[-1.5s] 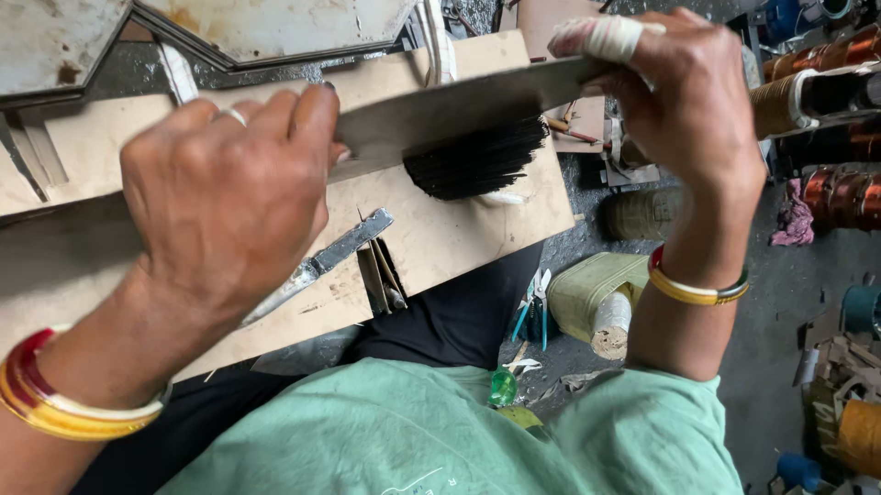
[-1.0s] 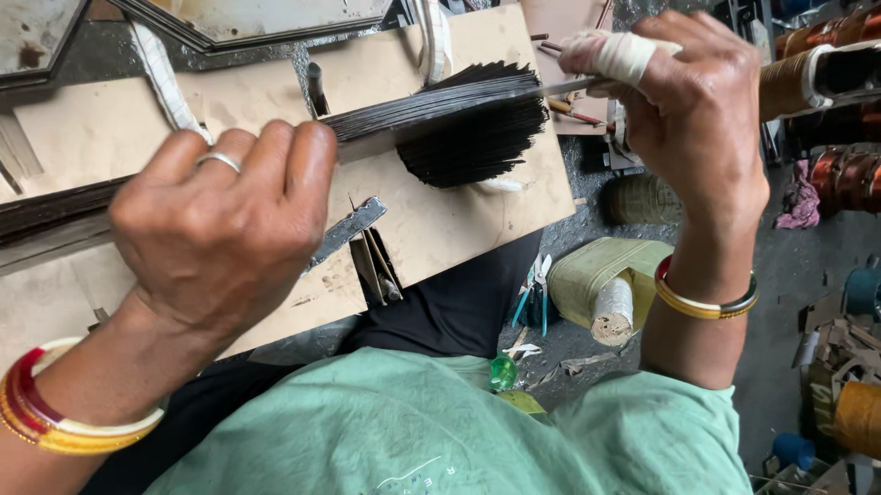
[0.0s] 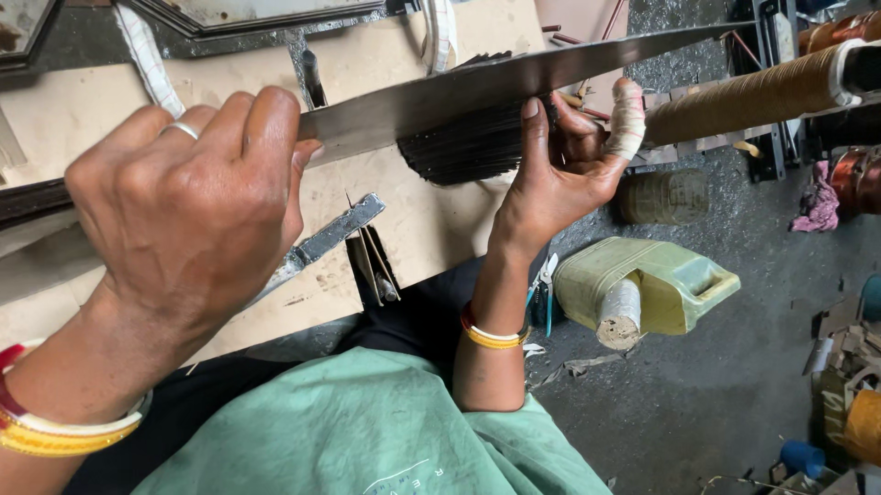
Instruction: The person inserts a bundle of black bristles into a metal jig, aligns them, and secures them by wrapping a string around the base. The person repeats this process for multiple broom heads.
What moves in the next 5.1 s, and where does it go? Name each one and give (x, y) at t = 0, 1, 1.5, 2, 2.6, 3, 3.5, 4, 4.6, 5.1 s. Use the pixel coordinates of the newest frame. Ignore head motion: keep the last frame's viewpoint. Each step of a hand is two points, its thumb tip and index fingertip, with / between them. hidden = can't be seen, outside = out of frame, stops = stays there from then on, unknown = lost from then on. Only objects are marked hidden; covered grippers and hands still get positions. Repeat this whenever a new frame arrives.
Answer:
long notched steel sheet: (324, 135) (303, 130) (313, 149) (331, 145) (309, 141) (160, 203) (191, 202) (164, 202) hidden hidden
left hand: (308, 143)/(266, 141) (293, 148)/(231, 159) (274, 140)/(251, 185) (287, 147)/(264, 172) (250, 122)/(244, 147) (32, 205)/outside (55, 231)/(47, 257) (79, 199)/(61, 184) (100, 266)/outside (90, 275)/outside
right hand: (534, 105)/(625, 86) (536, 107)/(605, 94) (532, 107)/(598, 94) (521, 110)/(632, 97) (626, 59)/(650, 29) (615, 92)/(629, 51) (617, 88)/(632, 39) (579, 90)/(597, 22) (403, 175)/(314, 178) (340, 196)/(248, 168)

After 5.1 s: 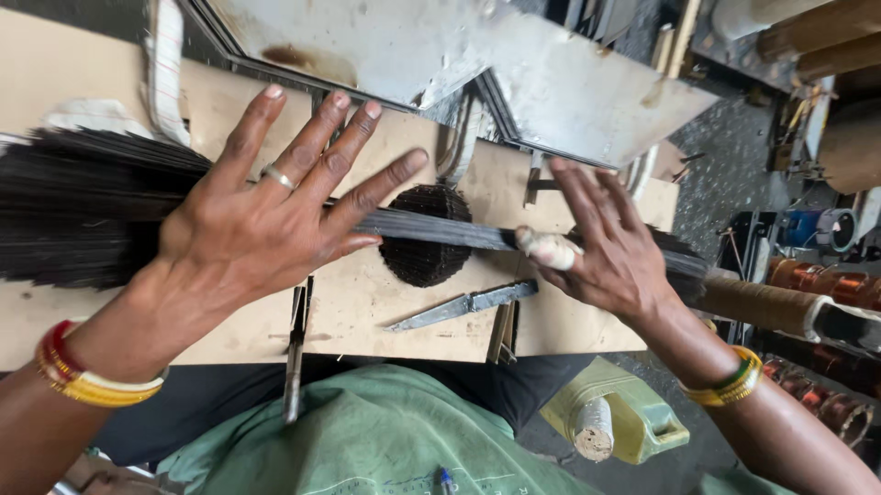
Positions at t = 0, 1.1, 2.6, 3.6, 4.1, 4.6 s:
long notched steel sheet: (493, 39) (493, 39) (493, 39) (503, 55) (520, 61) outside
left hand: (380, 250)/(417, 157) (462, 113)/(455, 17) (480, 96)/(453, 24) (471, 122)/(499, 2) (478, 132)/(541, 19) (526, 1)/outside
right hand: (536, 262)/(514, 223) (518, 121)/(555, 2) (525, 117)/outside (551, 52)/(561, 1) (570, 39)/outside (716, 1)/outside

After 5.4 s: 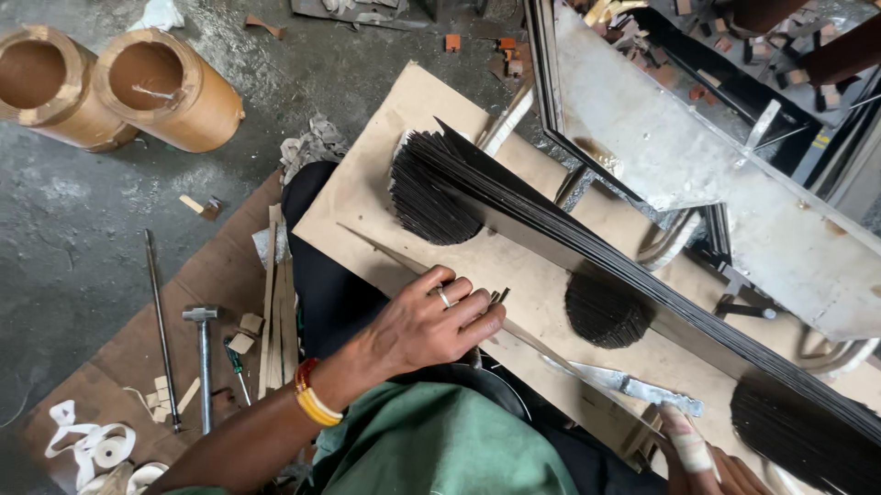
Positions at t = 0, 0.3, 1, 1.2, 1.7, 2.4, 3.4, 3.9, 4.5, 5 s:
long notched steel sheet: (530, 341) (547, 332) (603, 235) (613, 233) (613, 257) (605, 266) (618, 257) (615, 264) (600, 251) (613, 252)
left hand: (485, 309)/(493, 299) (384, 214)/(393, 216) (445, 109)/(441, 74) (447, 98)/(455, 49) (430, 156)/(411, 144) (441, 158)/(422, 155) stops
right hand: (694, 364)/(702, 316) (698, 375)/(710, 325) (694, 349)/(714, 294) (691, 352)/(715, 297) (682, 361)/(706, 308) (660, 369)/(689, 320) (668, 356)/(706, 325) (663, 357)/(695, 335) (650, 358)/(691, 318) (688, 342)/(715, 315)

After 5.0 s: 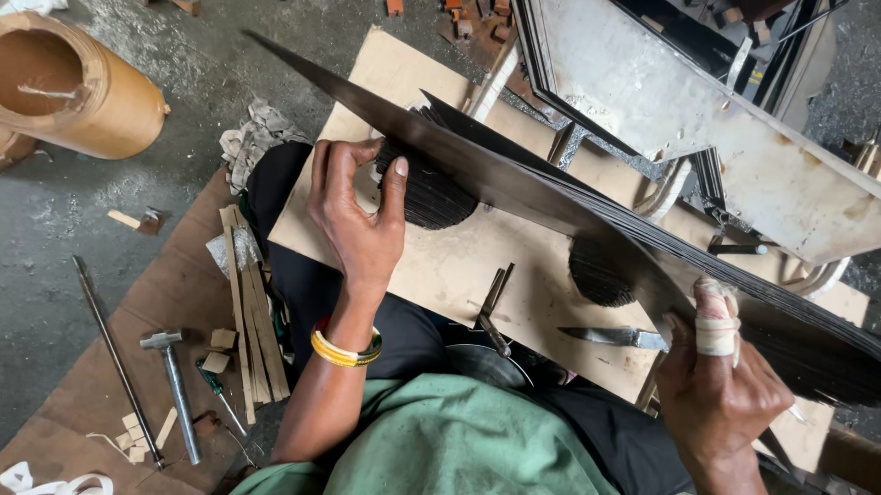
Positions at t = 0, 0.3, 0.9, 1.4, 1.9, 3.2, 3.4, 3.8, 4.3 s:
steel knife: (633, 337) (633, 337) (633, 337) (633, 337) (633, 337) (633, 337) (633, 337) (633, 337) (594, 328)
long notched steel sheet: (599, 231) (604, 235) (623, 214) (604, 199) (615, 213) (629, 225) (629, 225) (621, 230) hidden
left hand: (401, 159)/(378, 154) (400, 160)/(375, 154) (386, 112)/(368, 88) (393, 116)/(378, 97) (392, 124)/(381, 109) (628, 187)/(620, 192) (610, 194)/(605, 199) (614, 197)/(611, 202) (605, 219)/(611, 212)
right hand: (688, 317)/(714, 287) (715, 320)/(721, 286) (703, 265)/(708, 233) (689, 276)/(699, 246) (694, 266)/(718, 239) (716, 259)/(722, 239) (705, 261)/(711, 249) (695, 269)/(708, 259) (620, 359)/(618, 317)

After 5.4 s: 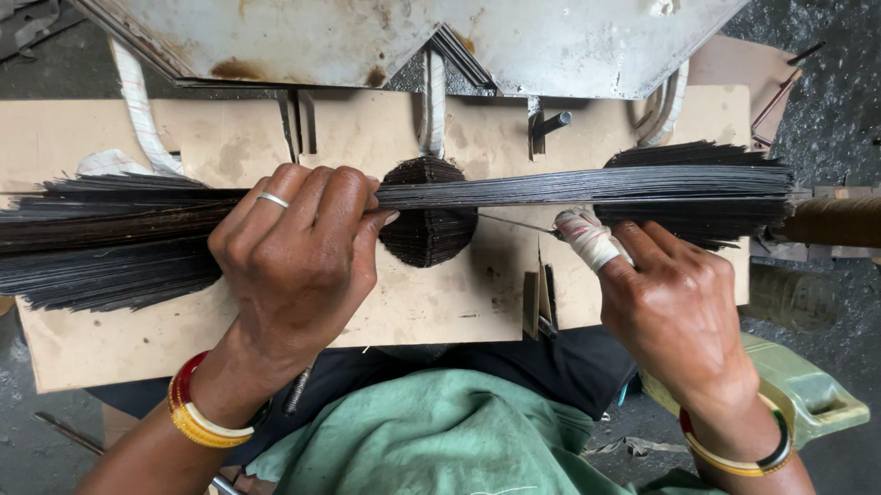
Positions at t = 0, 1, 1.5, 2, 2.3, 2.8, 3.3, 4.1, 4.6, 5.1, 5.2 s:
steel knife: (553, 232) (535, 248) (468, 304) (459, 303) stops
left hand: (373, 196)/(356, 202) (367, 215)/(346, 221) (367, 228)/(362, 204) (233, 247)/(241, 141) (233, 249)/(245, 142) (263, 260)/(269, 138) (286, 261)/(294, 147) (268, 240)/(264, 152) (308, 265)/(215, 175) (304, 277)/(231, 201) (291, 278)/(213, 181)
right hand: (613, 262)/(581, 228) (592, 277)/(553, 237) (542, 326)/(500, 297) (556, 212)/(516, 149) (554, 206)/(515, 159) (560, 191)/(518, 156) (560, 182)/(535, 166) (582, 201)/(596, 144) unknown

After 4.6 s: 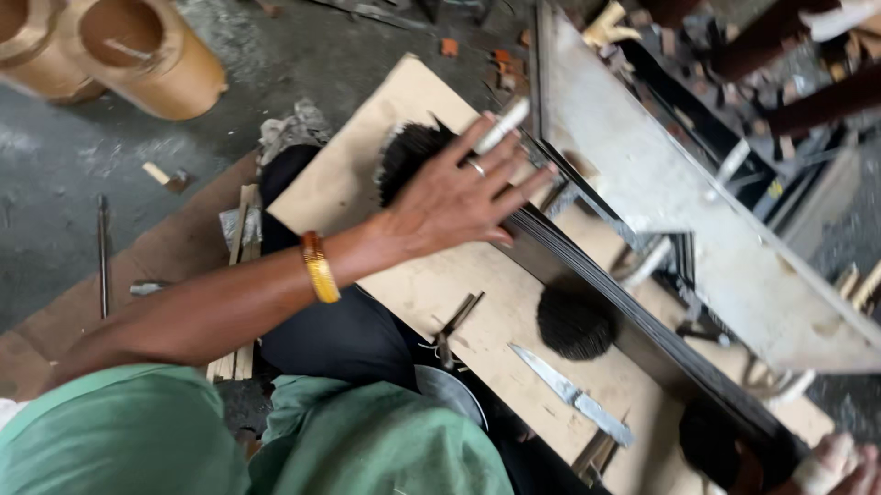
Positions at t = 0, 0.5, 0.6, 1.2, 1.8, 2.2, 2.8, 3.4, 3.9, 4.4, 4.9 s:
long notched steel sheet: (708, 209) (708, 209) (708, 209) (703, 183) (780, 241) (527, 291) (467, 239) (460, 261) (582, 301) (683, 332) (674, 340)
left hand: (507, 257)/(548, 168) (507, 262)/(545, 189) (523, 258)/(567, 174) (642, 208)/(708, 131) (660, 239)/(826, 169) (496, 283)/(510, 269) (427, 250)/(428, 236) (423, 257)/(425, 242) (557, 302)/(559, 292) (659, 310)/(659, 308) (632, 315)/(628, 311)

